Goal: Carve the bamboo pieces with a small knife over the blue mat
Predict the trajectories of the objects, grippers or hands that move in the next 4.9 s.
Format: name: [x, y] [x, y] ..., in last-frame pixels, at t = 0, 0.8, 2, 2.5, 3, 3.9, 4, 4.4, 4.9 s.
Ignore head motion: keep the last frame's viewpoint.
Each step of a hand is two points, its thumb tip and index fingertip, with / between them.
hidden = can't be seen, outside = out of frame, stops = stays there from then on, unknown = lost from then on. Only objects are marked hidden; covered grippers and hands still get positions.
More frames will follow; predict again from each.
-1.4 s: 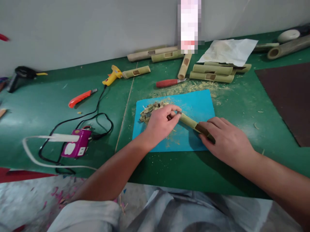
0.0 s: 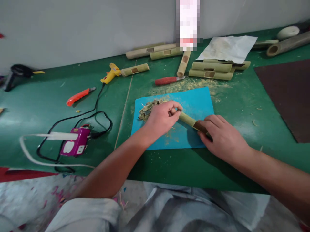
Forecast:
small metal carving knife: [175, 110] [173, 111] [175, 109] [174, 108] [173, 105] [172, 105] [171, 104] [172, 111] [176, 114]
left hand: [165, 113]/[168, 112] [165, 113]/[167, 112] [165, 113]/[167, 112] [165, 111]/[168, 110] [164, 108]/[167, 106] [164, 108]/[167, 105] [164, 108]/[167, 102] [164, 114]/[167, 113] [167, 118]/[170, 114]
right hand: [185, 131]/[182, 127] [185, 131]/[182, 128] [185, 131]/[183, 127] [185, 131]/[182, 127] [184, 131]/[182, 127] [185, 131]/[183, 127] [186, 131]/[184, 128] [189, 129]/[188, 127] [194, 130]/[191, 128]

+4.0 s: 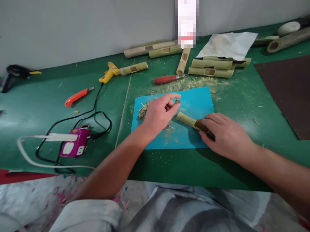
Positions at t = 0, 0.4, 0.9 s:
small metal carving knife: [172, 102] [173, 110] [177, 113]
left hand: [165, 106]/[167, 101] [165, 113]/[168, 112] [168, 117]/[171, 113]
right hand: [187, 130]/[185, 127] [191, 128]/[189, 125] [195, 129]/[192, 126]

